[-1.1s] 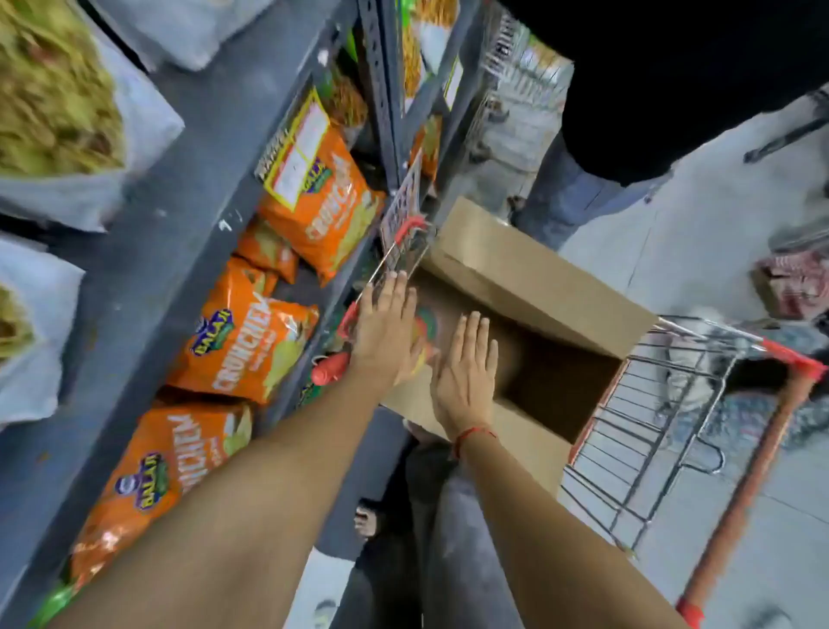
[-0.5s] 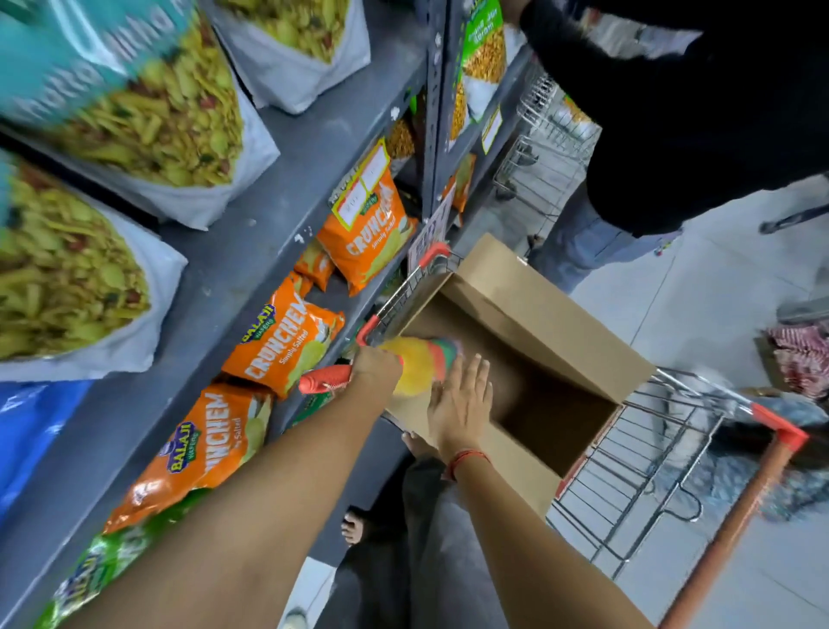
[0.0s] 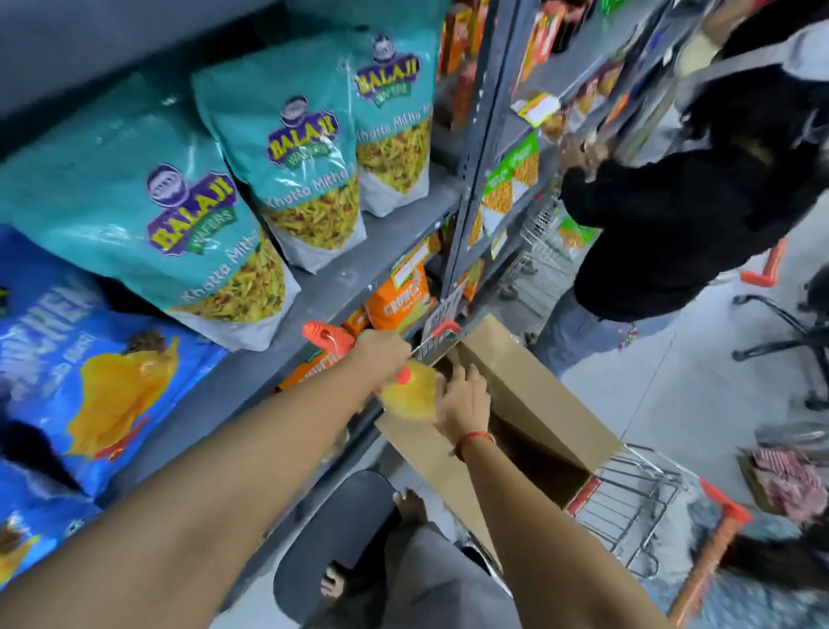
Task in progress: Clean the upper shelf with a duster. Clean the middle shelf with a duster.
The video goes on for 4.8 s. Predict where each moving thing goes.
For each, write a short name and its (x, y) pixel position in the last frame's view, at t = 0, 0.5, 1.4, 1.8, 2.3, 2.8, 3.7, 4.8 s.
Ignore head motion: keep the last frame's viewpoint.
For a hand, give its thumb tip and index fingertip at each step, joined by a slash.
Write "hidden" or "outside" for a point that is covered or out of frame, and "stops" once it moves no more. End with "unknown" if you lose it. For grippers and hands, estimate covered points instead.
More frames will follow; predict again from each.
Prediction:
rainbow duster with red handle: (412, 390) (418, 299) outside outside outside outside hidden hidden
left hand: (387, 358)/(391, 352) (371, 290)/(367, 290) outside outside outside outside unknown
right hand: (442, 372)/(457, 368) (434, 230)/(459, 230) outside outside outside outside outside unknown

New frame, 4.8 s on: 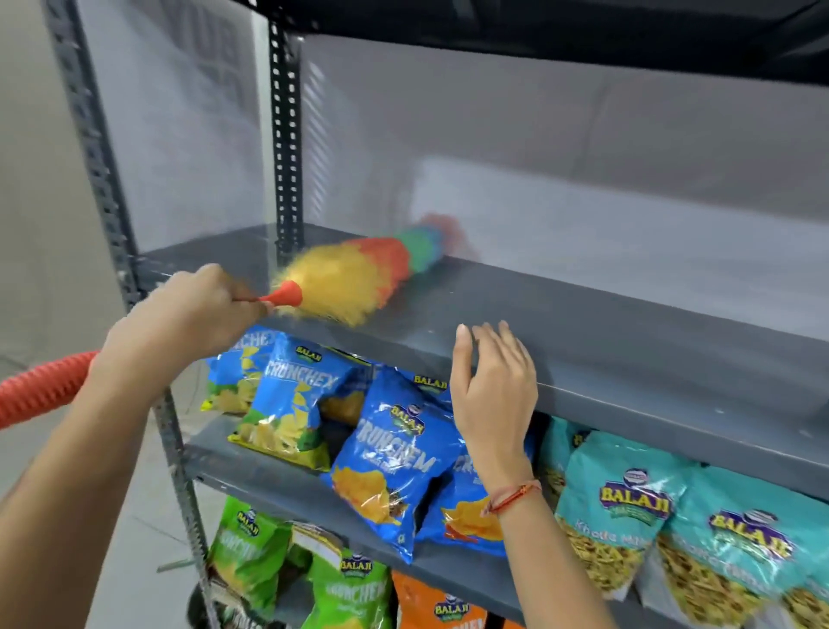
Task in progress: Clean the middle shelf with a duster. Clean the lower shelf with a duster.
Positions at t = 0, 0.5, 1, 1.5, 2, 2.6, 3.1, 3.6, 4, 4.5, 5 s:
rainbow duster with red handle: (324, 284) (255, 312) (149, 268) (178, 259) (183, 261) (180, 275) (218, 282) (213, 273) (333, 308) (533, 354) (713, 452)
left hand: (270, 303)/(258, 316) (168, 339)/(167, 358) (98, 294)/(81, 304) (135, 286)/(132, 289) (136, 275)/(126, 287) (137, 296)/(132, 305) (167, 300)/(163, 304) (171, 291)/(161, 303) (300, 324)/(303, 330) (515, 349)/(505, 362) (672, 443)/(667, 454)
right hand: (469, 330)/(470, 338) (371, 324)/(388, 331) (298, 318)/(324, 310) (298, 322)/(324, 308) (297, 342)/(323, 325) (301, 336)/(325, 321) (301, 332)/(325, 318) (299, 327)/(322, 311) (359, 292)/(369, 289) (568, 307)/(568, 339) (757, 395)/(762, 436)

